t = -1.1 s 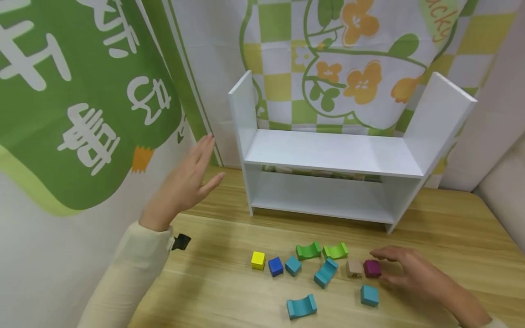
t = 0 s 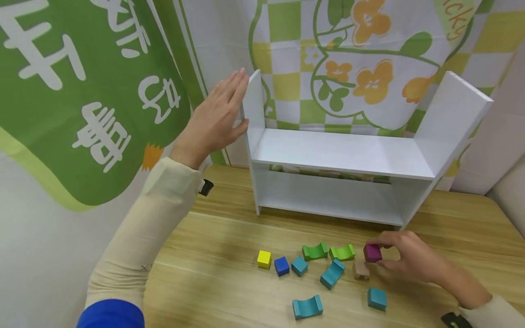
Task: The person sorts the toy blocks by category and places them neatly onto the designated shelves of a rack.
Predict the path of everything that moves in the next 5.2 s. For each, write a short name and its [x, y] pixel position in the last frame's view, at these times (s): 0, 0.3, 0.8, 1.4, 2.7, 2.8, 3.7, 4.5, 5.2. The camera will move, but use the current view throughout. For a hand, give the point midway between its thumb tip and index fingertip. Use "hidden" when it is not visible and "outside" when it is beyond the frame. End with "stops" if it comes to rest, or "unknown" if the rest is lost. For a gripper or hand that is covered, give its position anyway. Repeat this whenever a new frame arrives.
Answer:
purple cube: [372, 252] [362, 239] [330, 209] [289, 169] [271, 149] stops
right hand: [363, 251] [352, 238] [321, 209] [282, 171] [267, 146] [269, 146] [274, 209] [275, 257] [273, 262]

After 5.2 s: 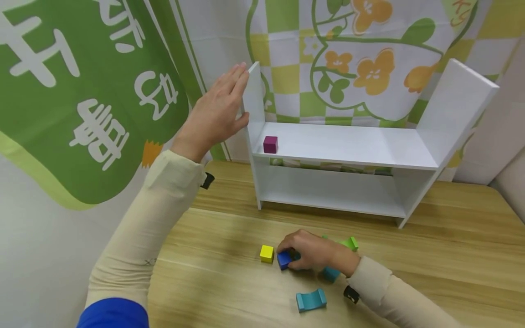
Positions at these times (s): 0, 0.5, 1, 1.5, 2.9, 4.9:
dark blue cube: [285, 260] [285, 253] [290, 234] [296, 197] [297, 146] [297, 147]
right hand: [275, 257] [276, 250] [281, 233] [287, 198] [289, 147] [261, 233]

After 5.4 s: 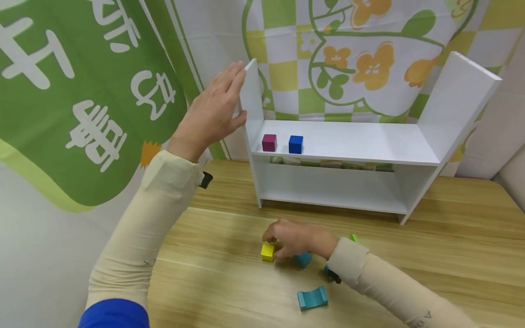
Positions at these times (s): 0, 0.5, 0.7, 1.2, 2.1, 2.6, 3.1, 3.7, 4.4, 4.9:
yellow cube: [267, 251] [267, 252] [267, 252] [277, 238] [309, 182] [325, 152] [321, 149] stops
right hand: [261, 250] [261, 253] [261, 251] [270, 239] [301, 179] [315, 151] [312, 147] [313, 146] [316, 142] [306, 175]

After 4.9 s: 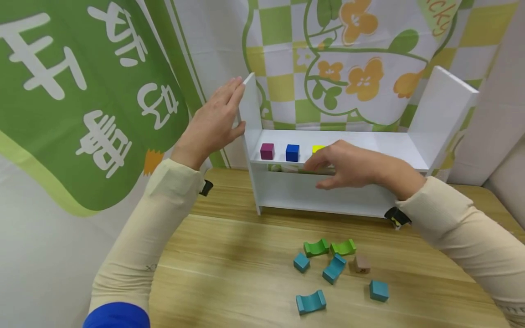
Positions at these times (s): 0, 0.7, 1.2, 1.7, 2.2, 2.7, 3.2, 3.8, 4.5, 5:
teal cube: [301, 262] [301, 262] [301, 262] [300, 262] [300, 261] [310, 251] [326, 233] [346, 196] [347, 159] [342, 156]
right hand: [302, 180] [291, 238] [291, 258] [293, 262] [292, 260] [301, 250] [317, 232] [337, 197] [337, 160] [332, 155]

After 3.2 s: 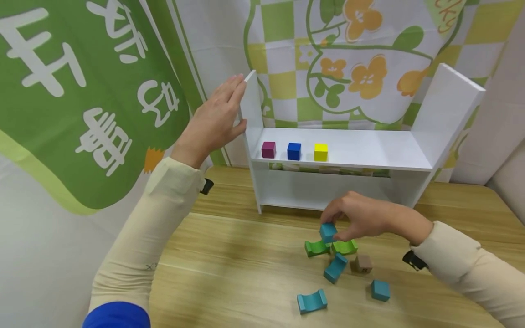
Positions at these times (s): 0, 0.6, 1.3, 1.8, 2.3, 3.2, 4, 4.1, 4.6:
teal cube: [328, 232] [348, 195] [350, 158] [345, 155] stops
right hand: [319, 232] [340, 196] [339, 159] [335, 153] [335, 155] [349, 164] [353, 246] [352, 249] [350, 259]

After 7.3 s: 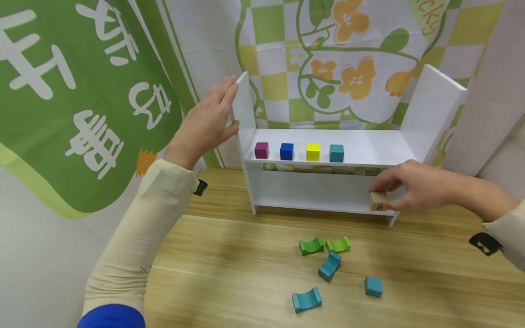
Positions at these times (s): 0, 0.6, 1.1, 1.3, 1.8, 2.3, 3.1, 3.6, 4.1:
wooden cube with number 8: [378, 201] [374, 166] [367, 156] stops
right hand: [365, 200] [361, 167] [356, 155] [355, 154] [353, 152] [364, 151] [371, 221] [363, 268] [360, 283]

